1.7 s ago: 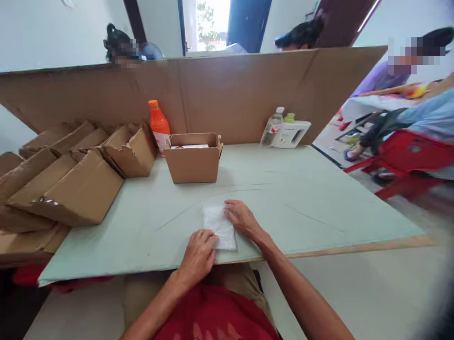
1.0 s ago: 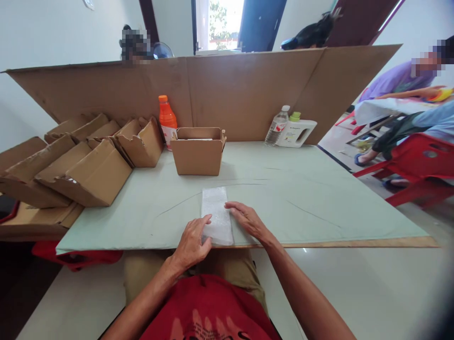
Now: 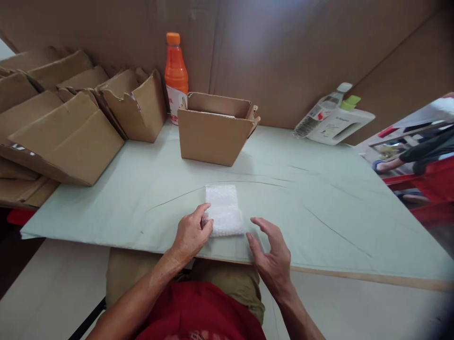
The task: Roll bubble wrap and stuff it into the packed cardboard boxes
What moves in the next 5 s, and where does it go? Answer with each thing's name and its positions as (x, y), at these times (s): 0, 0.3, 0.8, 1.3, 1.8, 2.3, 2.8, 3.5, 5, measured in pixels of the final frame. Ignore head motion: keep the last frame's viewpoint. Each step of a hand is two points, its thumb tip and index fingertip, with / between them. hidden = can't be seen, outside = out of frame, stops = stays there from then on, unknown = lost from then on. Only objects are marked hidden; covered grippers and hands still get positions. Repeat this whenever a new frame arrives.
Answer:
bubble wrap sheet: (223, 211) (224, 211) (219, 212) (216, 217) (214, 212) (213, 216) (210, 227) (209, 223) hidden
left hand: (208, 220)/(211, 206) (211, 225)/(213, 209) (209, 224)/(214, 225) (206, 225)/(210, 213) (205, 221)/(207, 212) (199, 214)/(201, 204) (201, 231)/(193, 199) (196, 221)/(203, 200) (196, 174)/(202, 171)
right hand: (250, 232)/(253, 219) (237, 227)/(238, 209) (239, 230)/(237, 231) (226, 219)/(225, 208) (231, 234)/(213, 226) (218, 209)/(218, 197) (215, 226)/(217, 223) (216, 218)/(216, 216) (243, 118)/(242, 118)

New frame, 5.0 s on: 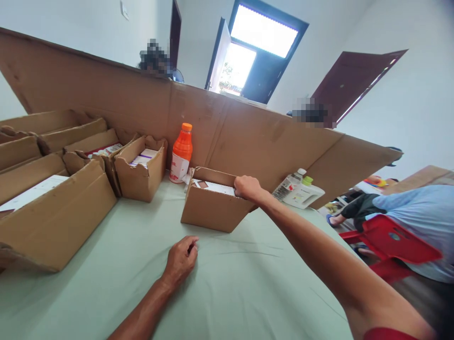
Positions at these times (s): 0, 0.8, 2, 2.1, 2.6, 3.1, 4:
cardboard box with white carton: (215, 202) (225, 203) (293, 266) (316, 266) (371, 263) (366, 252) (357, 229)
left hand: (194, 246)/(200, 241) (196, 208)/(191, 192) (207, 265)/(190, 247) (220, 260)/(204, 242) (275, 276)/(268, 248) (271, 282)/(279, 275) (214, 251)/(220, 241)
right hand: (239, 191)/(236, 189) (240, 217)/(239, 210) (262, 320)/(285, 261) (274, 304)/(297, 254) (349, 285)/(386, 277) unknown

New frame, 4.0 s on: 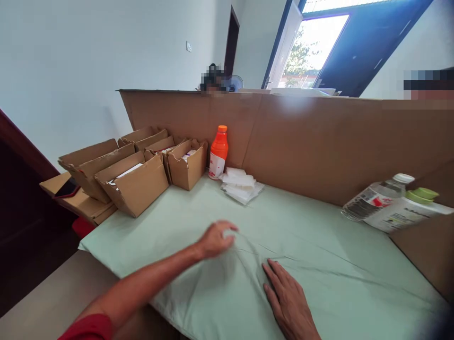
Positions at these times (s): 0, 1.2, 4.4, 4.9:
cardboard box with purple-edged packs: (188, 164) (171, 225) hidden hidden
bubble wrap sheet: hidden hidden (266, 172) (315, 230)
left hand: (231, 239)/(239, 233) (144, 240)/(133, 220) unknown
right hand: (268, 285)/(263, 265) (217, 268)/(216, 240) (283, 164)/(274, 161) (323, 240)/(323, 231)

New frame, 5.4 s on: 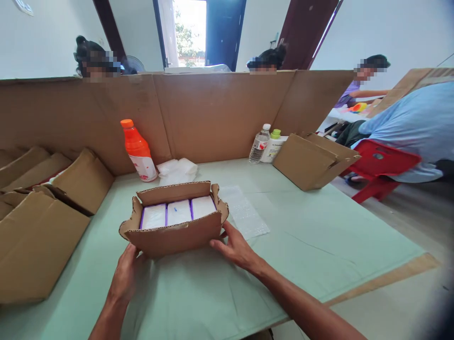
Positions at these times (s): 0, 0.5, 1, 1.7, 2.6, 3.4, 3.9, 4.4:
cardboard box with purple-edged packs: (177, 223) (173, 209) stops
bubble wrap sheet: (245, 212) (245, 212) (221, 243) (190, 264) (193, 266) (184, 210) (174, 193) (176, 192)
left hand: (139, 239)/(146, 234) (140, 239)/(146, 233) (148, 273)/(153, 262) (170, 275)/(181, 261) (167, 274)/(167, 253) (142, 249)/(138, 225) (159, 185)/(141, 205) (161, 186)/(151, 201)
right hand: (212, 240)/(211, 218) (243, 234)/(230, 220) (211, 255)/(203, 248) (190, 274)/(180, 260) (224, 249)/(223, 246) (231, 221)/(223, 209) (198, 193)/(209, 191) (188, 183)/(198, 189)

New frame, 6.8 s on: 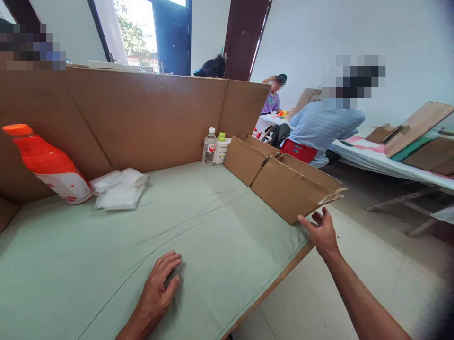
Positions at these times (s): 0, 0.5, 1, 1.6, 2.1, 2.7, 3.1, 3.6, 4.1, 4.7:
cardboard box with white carton: hidden hidden outside outside (43, 292) (89, 242) (97, 244) (84, 241) (54, 253) (54, 253)
bubble wrap sheet: hidden hidden hidden hidden hidden hidden (115, 175) (145, 159) (177, 209) (183, 216)
left hand: (177, 274)/(183, 263) outside/(173, 327) unknown
right hand: (296, 214)/(313, 206) (194, 266)/(188, 250) outside/(110, 337) (139, 320)/(132, 287) (120, 292)/(118, 256) (154, 210)/(144, 206) (125, 171)/(124, 172) (155, 137)/(159, 137) (190, 192)/(194, 187) (187, 191)/(188, 188)

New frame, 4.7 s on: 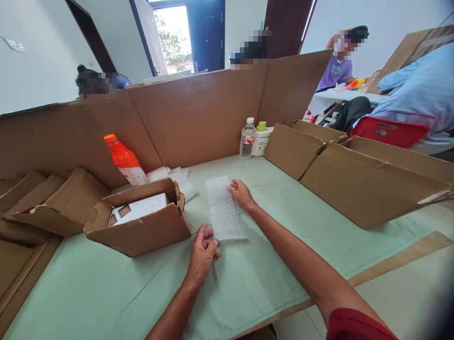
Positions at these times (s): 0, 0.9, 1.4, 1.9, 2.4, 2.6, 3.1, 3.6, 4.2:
bubble wrap sheet: (224, 209) (219, 213) (220, 228) (225, 248) (231, 240) (227, 239) (226, 241) (221, 221) (219, 215)
left hand: (219, 238)/(207, 224) (204, 232)/(202, 227) (201, 236)/(211, 240) (217, 277)/(225, 276) (231, 295)/(234, 278) (228, 292)/(232, 279) (223, 285)/(226, 282) (216, 223)/(217, 221) (213, 254)/(216, 228)
right hand: (227, 185)/(228, 183) (221, 212)/(225, 215) (224, 240)/(221, 243) (238, 223)/(239, 221) (235, 211)/(233, 206) (236, 216)/(231, 208) (229, 231)/(218, 227) (252, 226)/(244, 222) (230, 238)/(226, 241)

